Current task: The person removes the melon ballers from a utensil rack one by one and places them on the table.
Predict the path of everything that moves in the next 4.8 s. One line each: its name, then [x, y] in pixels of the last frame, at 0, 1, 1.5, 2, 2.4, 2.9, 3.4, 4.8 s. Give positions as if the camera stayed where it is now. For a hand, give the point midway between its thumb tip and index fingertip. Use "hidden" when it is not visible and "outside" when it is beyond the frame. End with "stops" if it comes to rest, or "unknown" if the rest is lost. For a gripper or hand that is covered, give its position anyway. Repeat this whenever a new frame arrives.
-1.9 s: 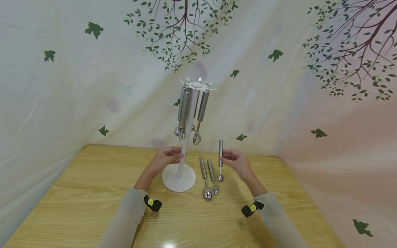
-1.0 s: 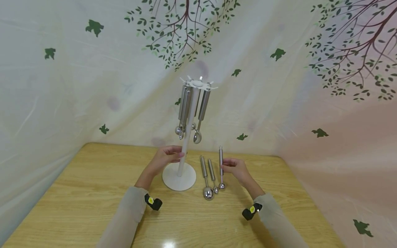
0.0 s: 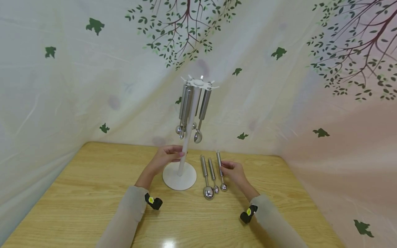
right hand: [221, 165] [220, 168] [219, 169] [220, 170] [220, 171] [219, 170] [218, 156] [207, 108]

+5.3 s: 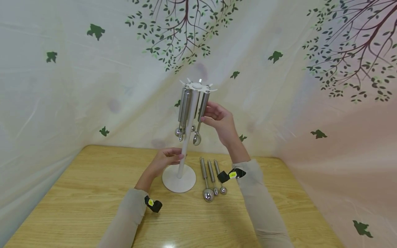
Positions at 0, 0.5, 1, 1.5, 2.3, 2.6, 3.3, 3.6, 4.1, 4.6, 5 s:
large oval steel scoop: [201, 118] [201, 118] [202, 118] [202, 118] [206, 116] [208, 118] [218, 135] [222, 144] [226, 158] [229, 165] [230, 170]
right hand: [203, 111] [204, 111] [205, 110] [205, 110] [210, 107] [212, 109] [221, 127] [225, 136] [229, 149] [231, 156] [232, 160]

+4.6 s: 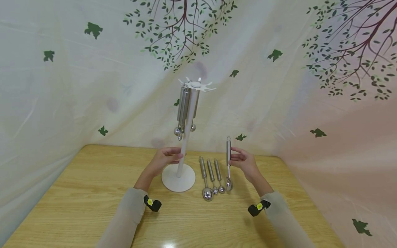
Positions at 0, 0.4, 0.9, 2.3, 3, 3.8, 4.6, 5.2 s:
large oval steel scoop: [229, 164] [230, 169] [229, 172] [225, 176] [224, 176] [224, 177] stops
right hand: [230, 155] [231, 159] [230, 163] [226, 167] [224, 170] [224, 172] [224, 171] [221, 151]

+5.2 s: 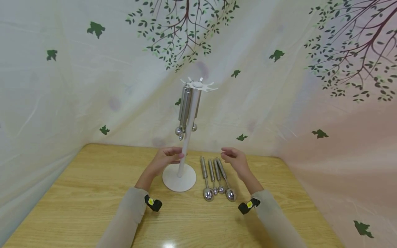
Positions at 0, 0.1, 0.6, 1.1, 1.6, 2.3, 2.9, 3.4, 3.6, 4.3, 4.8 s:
steel melon baller with round head: [197, 110] [197, 110] [197, 110] [197, 111] [197, 113] [202, 115] [203, 115] [205, 115] stops
right hand: [222, 151] [220, 146] [206, 117] [201, 103] [200, 103] [204, 105] [205, 105] stops

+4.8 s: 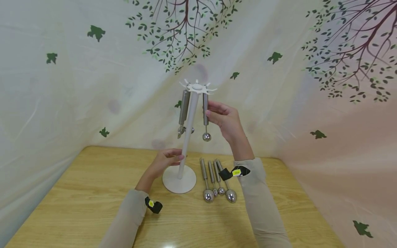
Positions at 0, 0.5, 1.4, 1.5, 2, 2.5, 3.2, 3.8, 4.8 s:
steel melon baller with round head: [206, 116] [207, 114] [215, 123] [216, 126] [225, 139] [230, 153] [234, 166] [235, 172] [232, 173]
right hand: [207, 107] [208, 105] [215, 116] [216, 119] [225, 132] [230, 146] [234, 159] [234, 165] [230, 166]

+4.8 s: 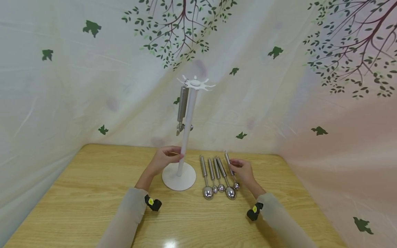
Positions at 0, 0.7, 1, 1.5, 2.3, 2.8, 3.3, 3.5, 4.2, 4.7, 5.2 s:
right hand: [230, 163] [228, 166] [227, 166] [228, 168] [229, 166] [224, 152] [211, 121] [203, 111] [195, 102] stops

